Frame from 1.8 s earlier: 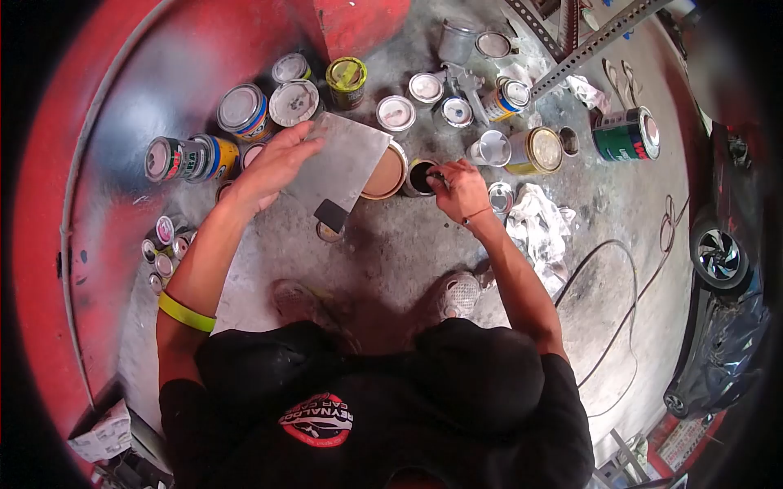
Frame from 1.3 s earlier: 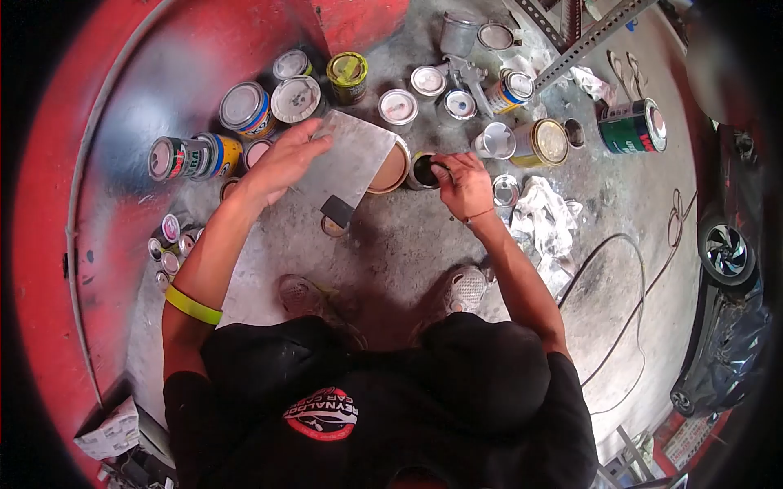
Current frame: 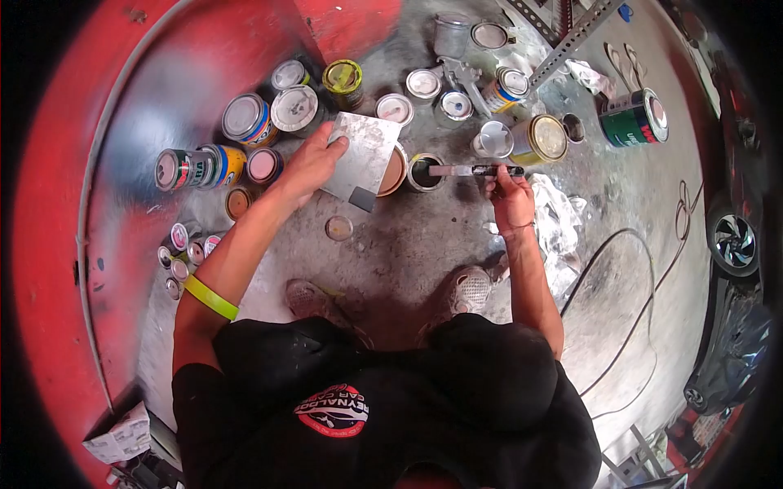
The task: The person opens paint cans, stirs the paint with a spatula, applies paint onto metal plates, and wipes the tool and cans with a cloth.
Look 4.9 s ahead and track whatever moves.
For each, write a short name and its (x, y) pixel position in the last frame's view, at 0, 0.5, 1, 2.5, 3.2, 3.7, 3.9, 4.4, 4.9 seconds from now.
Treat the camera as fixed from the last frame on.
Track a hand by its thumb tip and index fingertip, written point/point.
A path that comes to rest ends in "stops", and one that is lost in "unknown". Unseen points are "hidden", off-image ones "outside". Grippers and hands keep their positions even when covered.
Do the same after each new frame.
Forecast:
metal plate with dark paint patch: (360, 159) (372, 153) (391, 150) (345, 127) (353, 138) (392, 148) (397, 160) (381, 158) (382, 161)
black-handled spatula: (477, 170) (491, 169) (469, 164) (455, 178) (443, 174) stops
plain metal plate: (559, 275) (559, 275) (559, 275) (559, 275) (559, 275) (559, 275) (565, 272) (615, 246) (438, 203)
left hand: (351, 136)/(331, 123) (357, 138)/(355, 130) (379, 135)/(377, 126) (324, 114)/(325, 107) (334, 119)/(337, 109) (378, 124)/(365, 106) (390, 131)/(397, 118) (376, 130)/(387, 110) (380, 130)/(394, 113)
right hand: (501, 167)/(493, 166) (517, 169)/(508, 171) (503, 159)/(491, 158) (459, 182)/(462, 169) (490, 204)/(492, 201) (542, 283)/(552, 304) (550, 277)/(553, 297) (615, 257)/(622, 251) (465, 254)/(438, 214)

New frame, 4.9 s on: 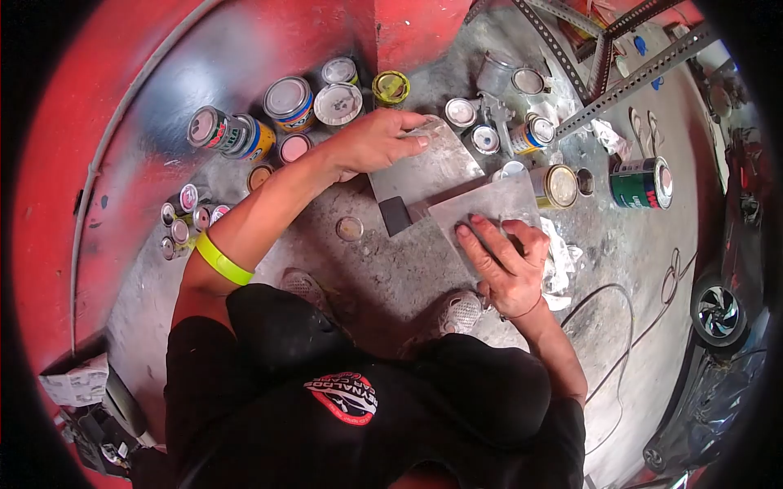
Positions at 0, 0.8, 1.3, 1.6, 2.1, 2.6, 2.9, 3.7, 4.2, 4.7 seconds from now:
metal plate with dark paint patch: (422, 174) (428, 179) (426, 167) (418, 162) (418, 152) (420, 147) (394, 130) (322, 263) (353, 288) (353, 288)
black-handled spatula: (463, 199) (463, 199) (463, 199) (463, 199) (463, 199) (463, 199) (463, 199) (452, 199) (474, 204) (482, 209)
plain metal plate: (485, 218) (473, 229) (584, 274) (570, 280) (557, 299) (552, 307) hidden hidden hidden hidden
left hand: (430, 146)/(441, 134) (431, 154)/(443, 140) (422, 130)/(430, 111) (418, 129)/(421, 113) (416, 120)/(416, 108) (421, 114)/(417, 101) (387, 95)/(396, 80) (303, 262)/(306, 253) (341, 269)/(337, 250) (351, 244)/(366, 219)
right hand: (479, 271)/(466, 231) (471, 273)/(452, 245) (576, 289)/(586, 265) (563, 296)/(573, 281) (538, 298)/(548, 285) (521, 320)/(534, 309) (534, 310)/(541, 306) (449, 203)/(458, 203) (486, 202)/(493, 203) (503, 210)/(502, 214)

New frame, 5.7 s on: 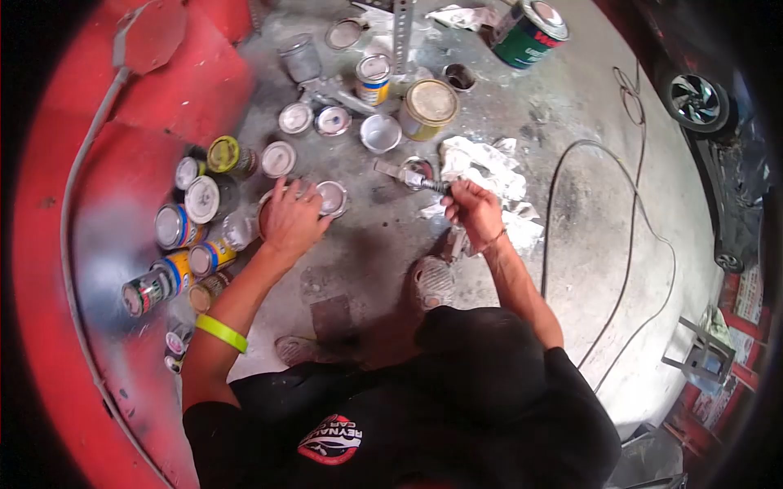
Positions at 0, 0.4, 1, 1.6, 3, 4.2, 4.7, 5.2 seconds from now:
black-handled spatula: (416, 180) (515, 228) (513, 217) (486, 213) (532, 195) (516, 186) (514, 183) (528, 189)
left hand: (327, 217)/(321, 195) (401, 222)/(403, 206) (477, 196)/(480, 193) (483, 181)/(467, 177) (473, 139)/(478, 161) (309, 131)/(303, 101) (305, 96)/(291, 98) (289, 122)/(286, 102)
right hand: (457, 186)/(449, 188) (514, 242)/(512, 237) (514, 229)/(511, 234) (489, 219)/(485, 227) (538, 213)/(533, 221) (514, 208)/(509, 215) (512, 203)/(509, 212) (527, 199)/(523, 199)

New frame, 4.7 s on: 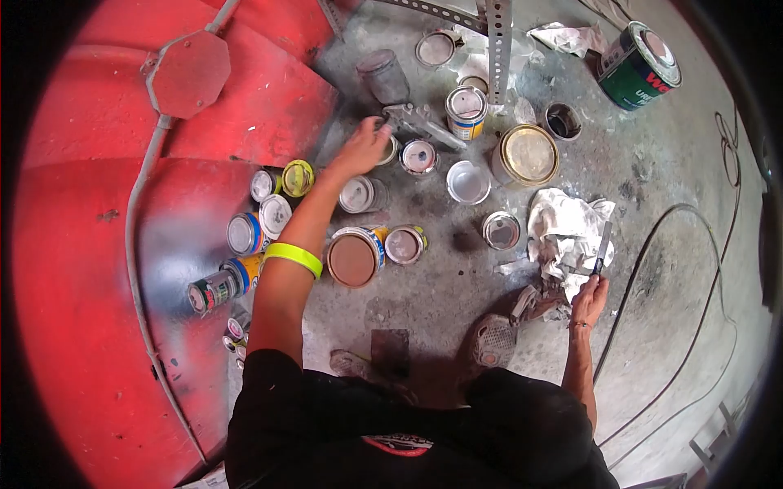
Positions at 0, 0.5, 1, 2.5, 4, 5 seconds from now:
black-handled spatula: (602, 253) (614, 268) (618, 257) (415, 211) (425, 189) (452, 204)
small whitish can lid: (383, 132) (378, 148) stops
pinkish-white can lid: (356, 194) (356, 194) (351, 183) (360, 193) (328, 182) (355, 195)
left hand: (388, 127)/(374, 123) (367, 161)/(365, 135) (366, 202)/(358, 168) (362, 214)/(367, 174) (338, 186)/(335, 168) (370, 216)/(360, 176)
right hand: (595, 274)/(589, 283) (610, 278)/(606, 276) (608, 276)/(606, 273) (443, 230)/(439, 213) (431, 193)/(430, 204) (454, 225)/(459, 208)

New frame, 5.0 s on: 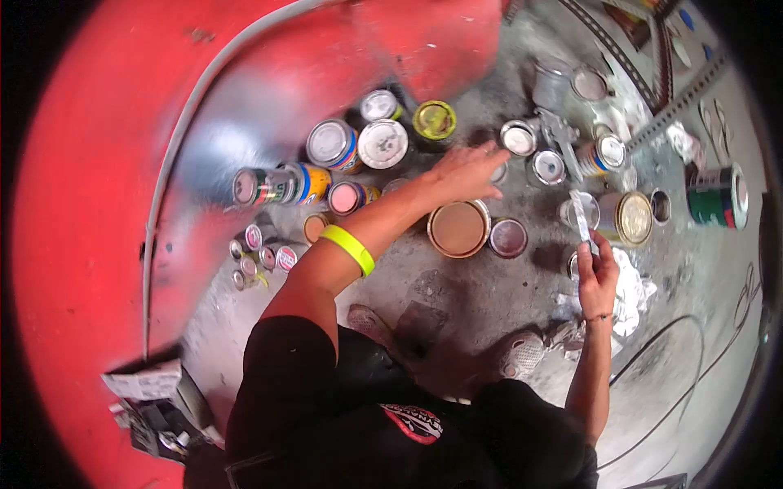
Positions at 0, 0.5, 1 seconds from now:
black-handled spatula: (584, 227) (562, 197) (553, 234)
pinkish-white can lid: (492, 169) (474, 174) (474, 174)
left hand: (497, 196)/(503, 154) (477, 165)/(476, 144) (372, 124)/(359, 103)
right hand: (581, 246)/(583, 233) (571, 223)/(580, 201) (554, 258)/(554, 256)

